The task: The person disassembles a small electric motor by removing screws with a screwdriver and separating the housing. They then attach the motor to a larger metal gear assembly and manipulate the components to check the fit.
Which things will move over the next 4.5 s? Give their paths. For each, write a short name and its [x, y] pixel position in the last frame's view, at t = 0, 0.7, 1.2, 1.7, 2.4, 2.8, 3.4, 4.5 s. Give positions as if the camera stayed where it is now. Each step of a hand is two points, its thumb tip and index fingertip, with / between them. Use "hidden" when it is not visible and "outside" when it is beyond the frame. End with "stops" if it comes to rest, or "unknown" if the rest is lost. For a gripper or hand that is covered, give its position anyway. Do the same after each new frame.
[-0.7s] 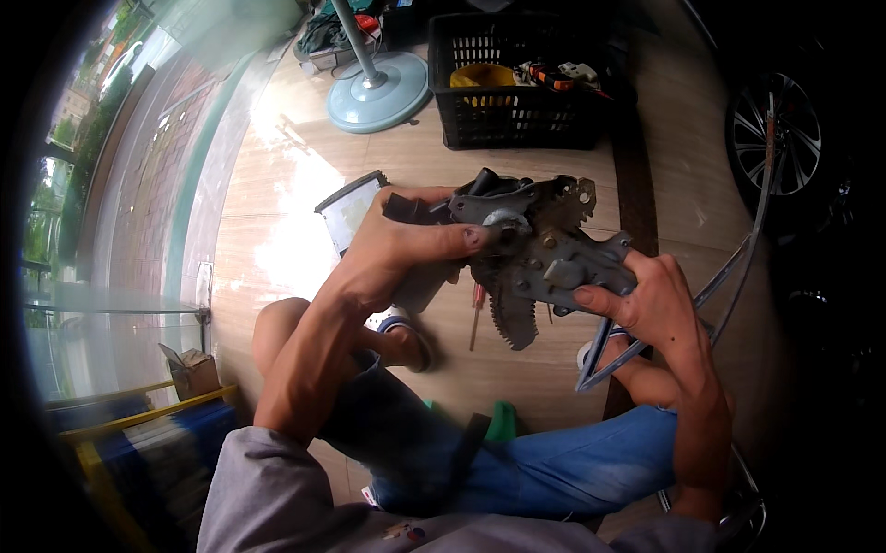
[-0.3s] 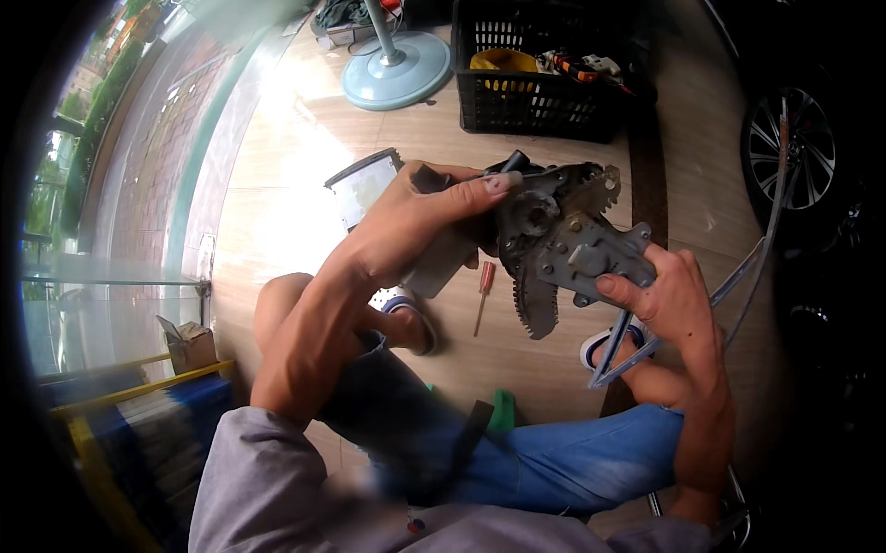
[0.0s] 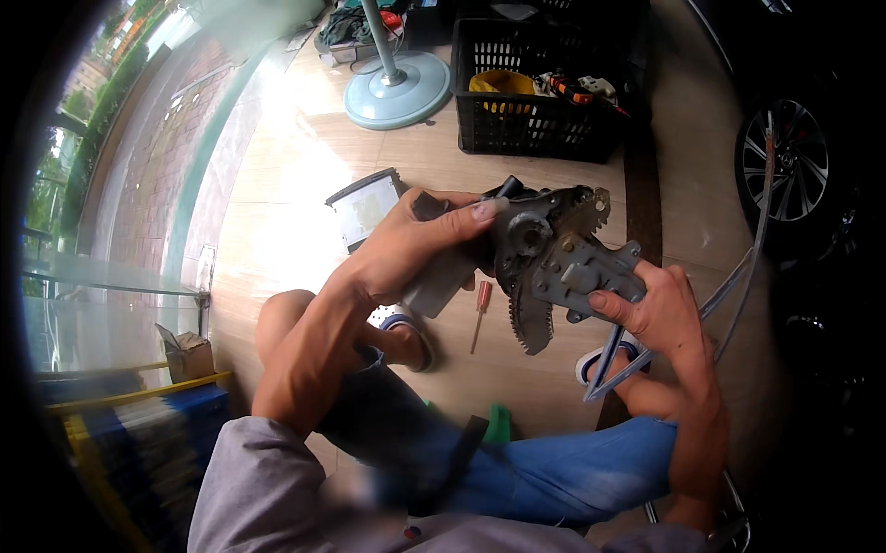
small electric motor with gearbox housing: [478, 243] [466, 228] [475, 201] [520, 234] [497, 271] [507, 239] [508, 247] [501, 241]
metal window regulator gear assembly with long arms: [581, 274] [557, 263] [572, 244] [609, 241] [613, 256] [604, 261] [604, 274] [596, 279]
left hand: [494, 206]/[500, 224] [465, 207]/[483, 209] [475, 157]/[493, 171] [539, 167]/[559, 189] [530, 209]/[558, 228] [522, 198]/[537, 221] [527, 207]/[532, 231] [521, 270]/[521, 251]
right hand: [589, 303]/[610, 274] [571, 286]/[594, 279] [586, 261]/[600, 259] [608, 275]/[616, 256] [615, 279]/[645, 254] [611, 286]/[644, 270] [614, 300]/[648, 271] [647, 315]/[632, 246]

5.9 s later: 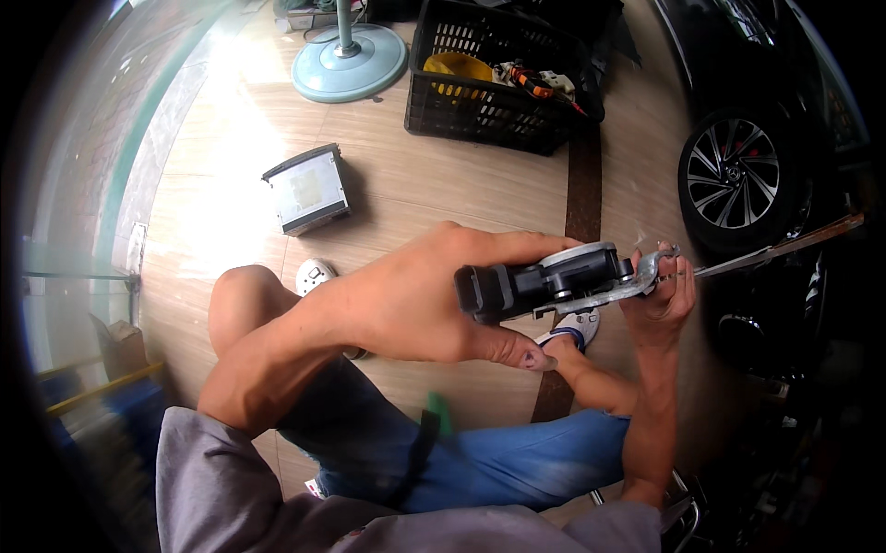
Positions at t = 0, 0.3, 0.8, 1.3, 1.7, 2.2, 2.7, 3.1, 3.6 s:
small electric motor with gearbox housing: [533, 281] [517, 255] [504, 243] [500, 234] [491, 233] [488, 233] [483, 228] [479, 227] [474, 227]
metal window regulator gear assembly with long arms: [634, 283] [594, 274] [576, 273] [566, 272] [558, 270] [554, 275] [551, 276] [545, 279] [538, 275]
left hand: [529, 375]/[578, 252] [545, 325]/[541, 258] [537, 294]/[529, 249] [546, 278]/[526, 241] [534, 275]/[512, 249] [525, 273]/[508, 247] [514, 267]/[498, 242] [510, 266]/[500, 238] [501, 261]/[495, 243]
right hand: [636, 257]/[662, 245] [607, 281]/[627, 238] [610, 287]/[609, 224] [585, 288]/[605, 226] [592, 296]/[598, 226] [595, 298]/[596, 231] [597, 299]/[598, 233] [590, 303]/[591, 237] [582, 303]/[583, 235]

